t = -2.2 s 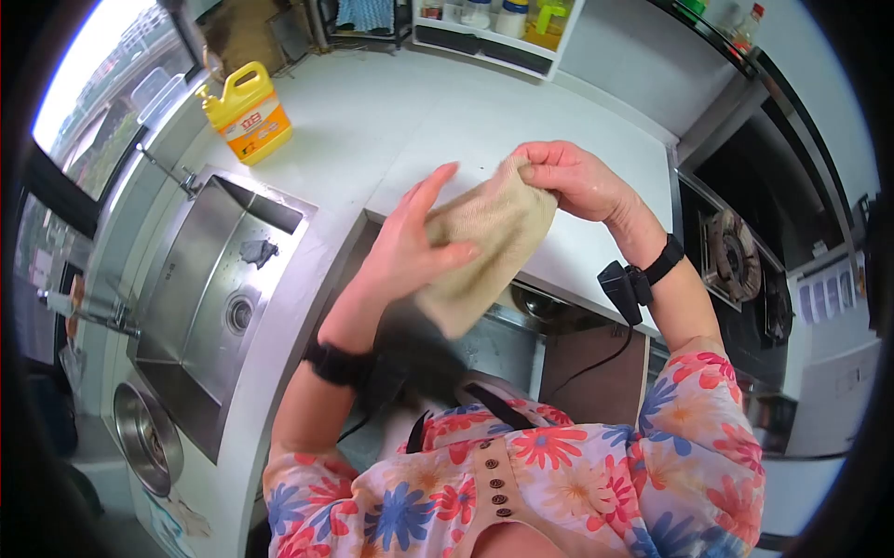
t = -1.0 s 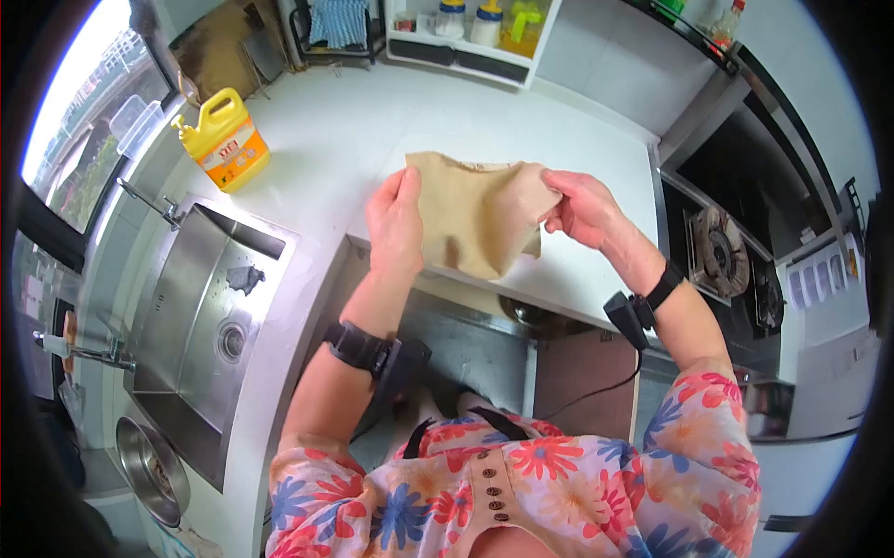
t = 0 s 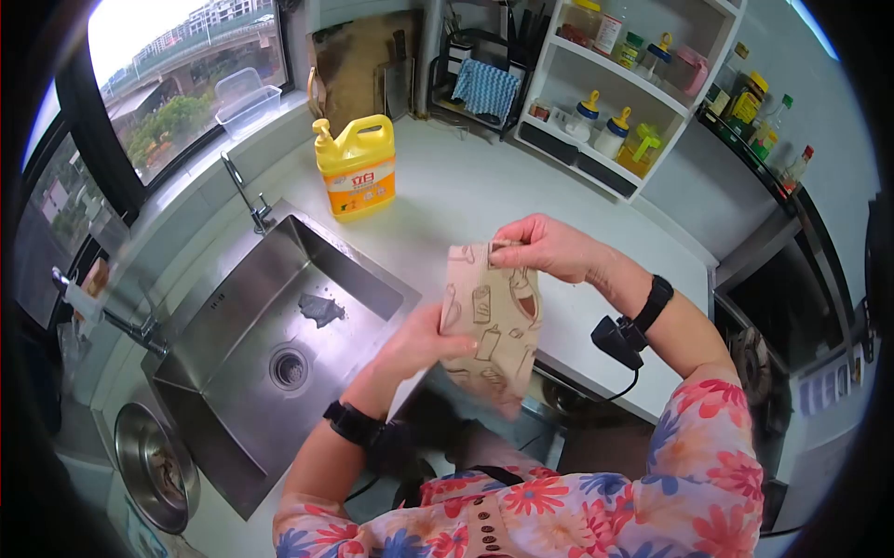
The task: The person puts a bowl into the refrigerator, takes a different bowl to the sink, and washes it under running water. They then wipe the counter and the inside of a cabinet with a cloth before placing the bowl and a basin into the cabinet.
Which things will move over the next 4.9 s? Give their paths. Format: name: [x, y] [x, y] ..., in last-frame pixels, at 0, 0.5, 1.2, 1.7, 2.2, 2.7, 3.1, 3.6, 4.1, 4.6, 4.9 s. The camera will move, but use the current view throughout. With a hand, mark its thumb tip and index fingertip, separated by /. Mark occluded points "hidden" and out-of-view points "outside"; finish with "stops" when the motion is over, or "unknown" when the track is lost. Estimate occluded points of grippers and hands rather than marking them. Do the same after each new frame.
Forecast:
beige printed cloth: [490, 321] [469, 71] [463, 66] [350, 155] stops
wet brown cloth: [170, 477] [170, 477] [170, 477] [170, 477] [194, 483] [174, 489] [202, 468] [193, 460] stops
white cloth with blue trim: hidden hidden [210, 508] [210, 508] [210, 508] [210, 508] [210, 508] [207, 510] [185, 498] [175, 512] [176, 509]
left hand: [474, 342]/[481, 318] [398, 289]/[403, 285] [389, 360]/[390, 356] [278, 538]/[274, 530] [214, 506]/[211, 496] [155, 517]/[149, 503] [187, 509]/[184, 496] [192, 517]/[192, 504] [178, 492]/[181, 485] [165, 498]/[176, 492] [163, 505]/[183, 501]
right hand: [494, 263]/[486, 266] [466, 69]/[457, 69] [488, 55]/[486, 41] [439, 161]/[427, 159] [212, 502]/[208, 497] [200, 501]/[197, 489] [202, 451]/[202, 446] [206, 478]/[200, 474] [179, 475]/[170, 458] [182, 509]/[174, 499] [189, 498]/[177, 481]

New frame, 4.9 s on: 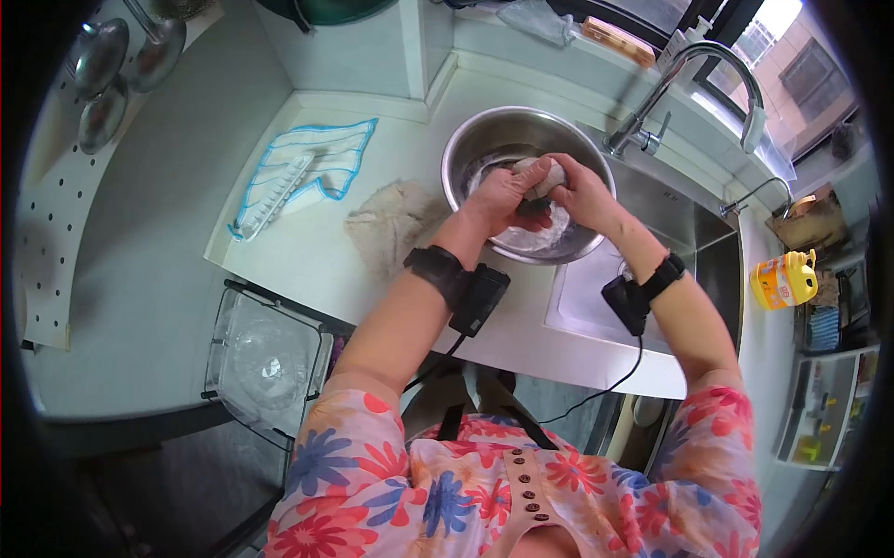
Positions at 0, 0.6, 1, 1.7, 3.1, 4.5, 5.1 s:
white cloth with blue trim: [539, 179] [535, 232] hidden hidden [684, 327] [626, 385] [625, 421]
left hand: [543, 160]/[552, 188] [546, 229]/[545, 224] [540, 259]/[533, 252] [550, 237]/[538, 223] [674, 331]/[679, 322] [636, 384]/[638, 383] [603, 377]/[607, 378]
right hand: [549, 193]/[544, 168] [543, 215]/[539, 187] [553, 232]/[546, 208] [552, 221]/[547, 190] [681, 318]/[683, 309] [636, 387]/[621, 377] [622, 413]/[622, 415]

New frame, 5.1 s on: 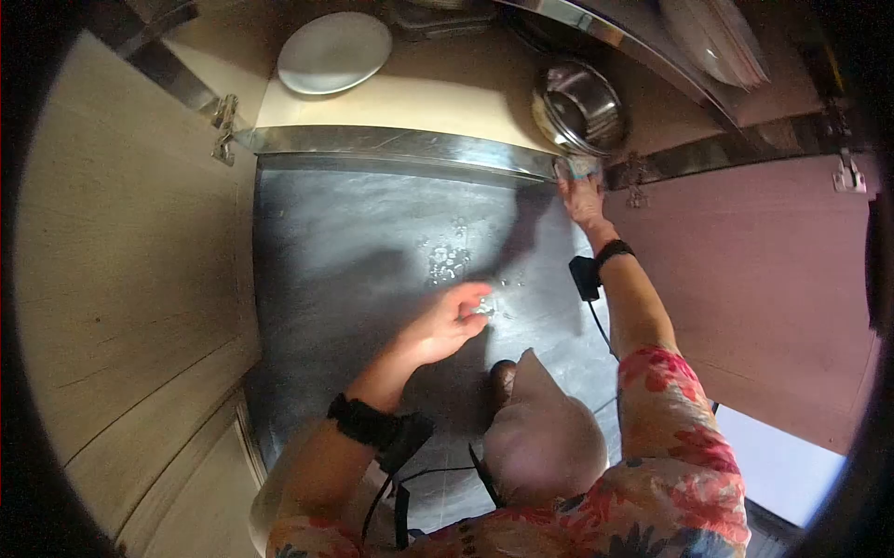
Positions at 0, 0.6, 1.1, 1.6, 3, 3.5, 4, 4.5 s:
white cloth with blue trim: [578, 169] [315, 155] [261, 162] [391, 118] [404, 116] [285, 192] [257, 186] [380, 181]
left hand: [486, 320]/[489, 292] [342, 305]/[343, 286] [309, 326]/[312, 310] [327, 324]/[328, 305] [333, 331]/[335, 313] [288, 361]/[289, 342] [316, 339]/[319, 323] [330, 336]/[333, 323]
right hand: [561, 177]/[563, 169] [335, 195]/[337, 144] [287, 209]/[293, 147] [398, 141]/[407, 100] [403, 126]/[419, 95] [341, 198]/[329, 166] [310, 179]/[287, 163] [409, 191]/[412, 151]

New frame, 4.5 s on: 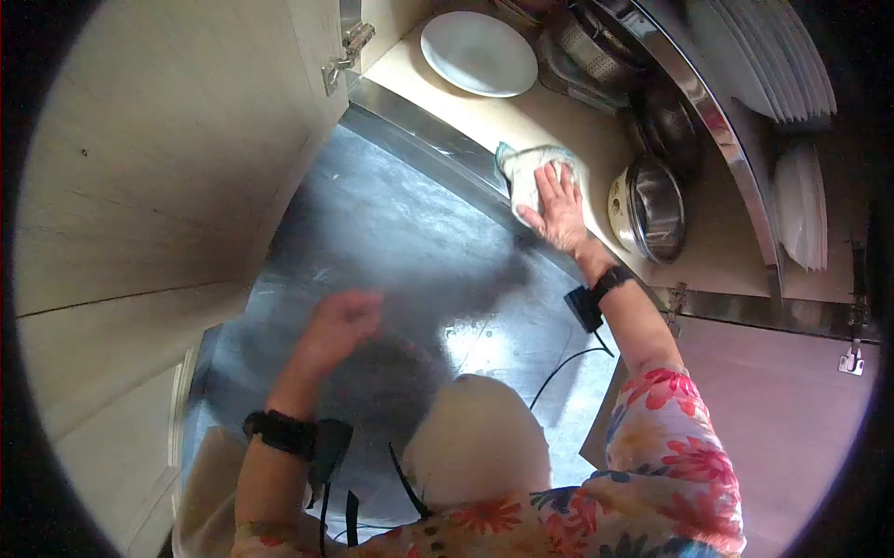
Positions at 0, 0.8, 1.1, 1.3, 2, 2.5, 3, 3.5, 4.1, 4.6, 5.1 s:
perforated steel steamer basket: [598, 46] [596, 59] [587, 64] [584, 67] [608, 90] [587, 75] [628, 98] [666, 135] [674, 131] [689, 143] [689, 143]
left hand: [376, 319]/[382, 306] [416, 364]/[408, 346] [401, 348]/[398, 335] [404, 330]/[402, 316] [426, 326]/[422, 311] [410, 317]/[410, 302] [406, 351]/[402, 333] [411, 345]/[406, 330] [404, 338]/[404, 325] [370, 355]/[370, 339] [368, 378]/[367, 364]
right hand: [522, 208]/[540, 172] [603, 61]/[610, 54] [613, 62]/[605, 64] [590, 69]/[587, 76] [615, 123]/[621, 125] [588, 93]/[591, 82] [634, 117]/[621, 116] [668, 137]/[659, 132] [689, 158]/[702, 150] [591, 106]/[597, 86] [570, 124]/[579, 98]

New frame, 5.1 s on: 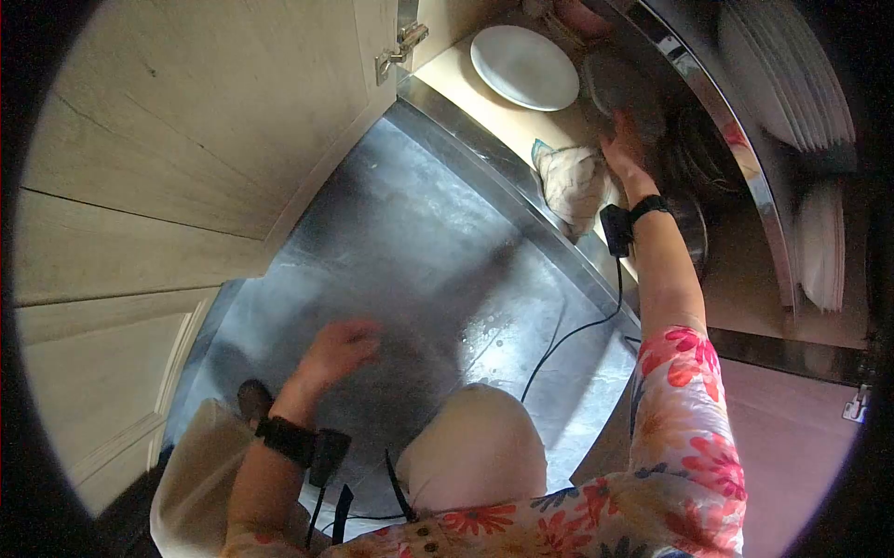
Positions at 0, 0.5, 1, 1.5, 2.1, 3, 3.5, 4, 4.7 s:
white cloth with blue trim: [571, 184] [571, 184] [571, 184] [571, 184] [571, 184] [617, 141] [623, 205] [627, 212] [651, 269]
clear food container: [620, 91] [642, 66] [641, 76] [659, 61] [683, 76] stops
left hand: [374, 344]/[375, 331] [373, 338]/[375, 323] [390, 332]/[391, 319] [381, 356]/[382, 340] [379, 358]/[380, 339] [404, 314]/[405, 300] [449, 266]/[450, 259] [435, 285]/[438, 272] [450, 281]/[449, 267]
right hand: [607, 130]/[617, 106] [617, 117]/[628, 102] [601, 109]/[612, 96] [618, 90]/[615, 72] [604, 90]/[605, 83] [603, 126]/[619, 117] [624, 231]/[636, 206] [614, 226]/[636, 207] [653, 287]/[668, 267]

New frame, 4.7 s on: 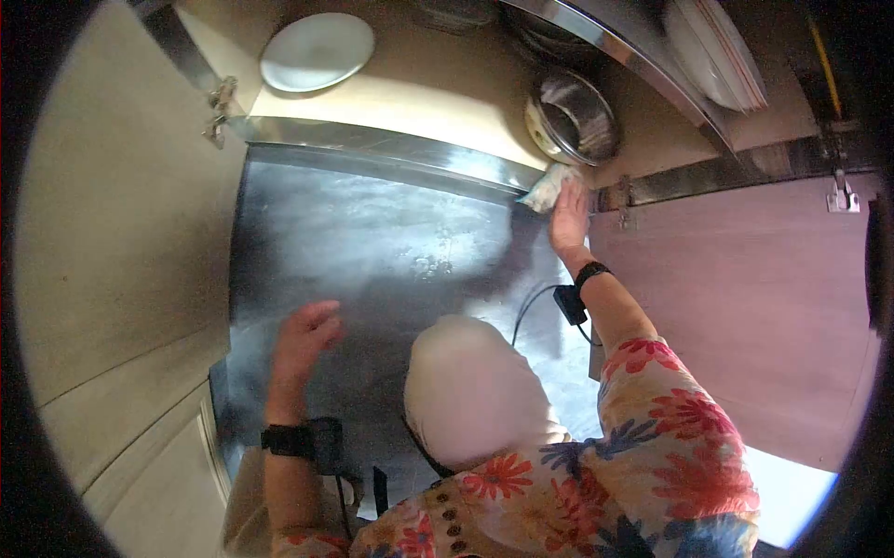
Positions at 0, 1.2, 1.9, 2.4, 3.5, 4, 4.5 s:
white cloth with blue trim: [553, 188] [384, 141] [529, 200] [503, 165] [488, 67] [488, 90] [276, 50]
left hand: [337, 322]/[336, 307] [293, 332]/[293, 316] [327, 280]/[331, 267] [351, 215]/[358, 211] [365, 258]/[370, 256] [319, 295]/[325, 291] [258, 347]/[269, 340]
right hand: [562, 206]/[567, 180] [404, 161]/[384, 135] [534, 215]/[531, 208] [526, 135]/[502, 132] [477, 81]/[476, 66] [470, 101]/[470, 86] [264, 59]/[262, 40]

